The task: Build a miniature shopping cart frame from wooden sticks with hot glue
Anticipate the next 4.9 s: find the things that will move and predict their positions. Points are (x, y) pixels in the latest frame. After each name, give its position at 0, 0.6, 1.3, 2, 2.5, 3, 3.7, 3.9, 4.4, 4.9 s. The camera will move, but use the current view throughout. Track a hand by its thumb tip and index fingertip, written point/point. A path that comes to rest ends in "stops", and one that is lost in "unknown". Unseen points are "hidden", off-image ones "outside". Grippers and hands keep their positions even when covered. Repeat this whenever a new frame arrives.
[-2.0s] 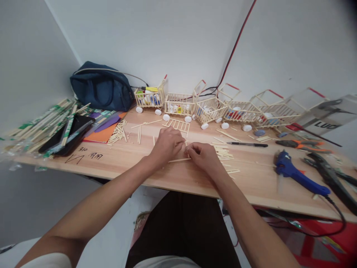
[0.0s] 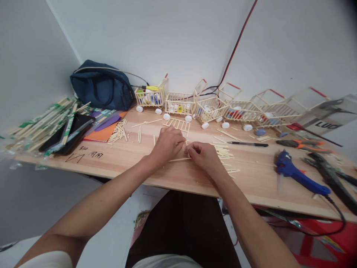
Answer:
wooden stick frame: (178, 151) (178, 151) (178, 150) (176, 148) (173, 145) (174, 144) (181, 152) (186, 158) (190, 162) (193, 162)
left hand: (182, 141)/(185, 146) (182, 141)/(184, 146) (181, 140)/(186, 143) (175, 148)/(180, 148) (182, 160)/(188, 158) (189, 157)/(190, 157) (196, 172)/(198, 169) (199, 181)/(204, 177) (203, 185)/(207, 183) (203, 184)/(207, 184)
right hand: (189, 149)/(188, 156) (189, 149)/(188, 156) (189, 149)/(189, 155) (190, 146)/(189, 153) (191, 146)/(190, 153) (192, 147)/(190, 153) (200, 158)/(199, 167) (205, 166)/(205, 176) (215, 174)/(212, 185) (263, 176)/(257, 178)

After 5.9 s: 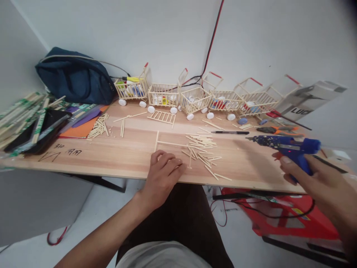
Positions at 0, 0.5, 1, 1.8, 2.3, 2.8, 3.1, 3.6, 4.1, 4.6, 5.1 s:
blue hot glue gun: (289, 147) (243, 166) (230, 166) stops
right hand: (277, 160)/(277, 163) (238, 181)/(237, 191) (226, 181)/(235, 191) (223, 179)/(234, 189) (222, 182)/(227, 187) (222, 180)/(228, 186) (222, 180)/(228, 186) (222, 181)/(239, 191) (221, 182)/(242, 194) (220, 182)/(246, 192) (220, 181)/(246, 193)

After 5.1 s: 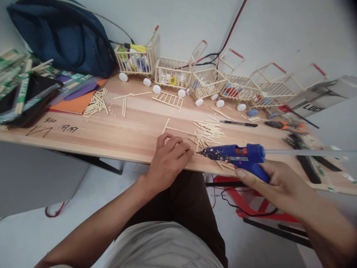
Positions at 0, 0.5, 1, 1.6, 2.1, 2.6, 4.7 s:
blue hot glue gun: (242, 157) (242, 157) (241, 156) (241, 156) (241, 156) (240, 156) (261, 152)
right hand: (233, 170)/(257, 183) (233, 170)/(259, 184) (232, 170)/(257, 183) (234, 171)/(258, 183) (234, 171)/(259, 184) (233, 171)/(255, 183) (259, 165)/(251, 173)

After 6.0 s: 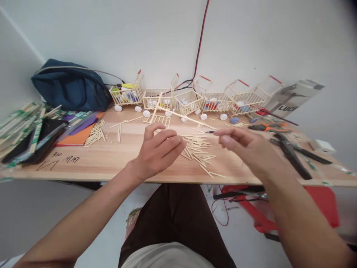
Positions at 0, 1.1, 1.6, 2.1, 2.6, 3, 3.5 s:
wooden stick frame: (175, 124) (171, 118) (171, 119) (170, 118) (170, 119) (169, 119) (166, 117)
left hand: (183, 144)/(186, 147) (179, 136)/(180, 139) (179, 137)/(181, 140) (177, 137)/(182, 139) (178, 137)/(180, 139) (177, 136)/(180, 139) (175, 134)/(178, 136)
right hand: (219, 138)/(216, 136) (184, 129)/(191, 132) (184, 129)/(190, 133) (183, 129)/(189, 134) (183, 130)/(189, 133) (182, 130)/(189, 133) (179, 127)/(186, 130)

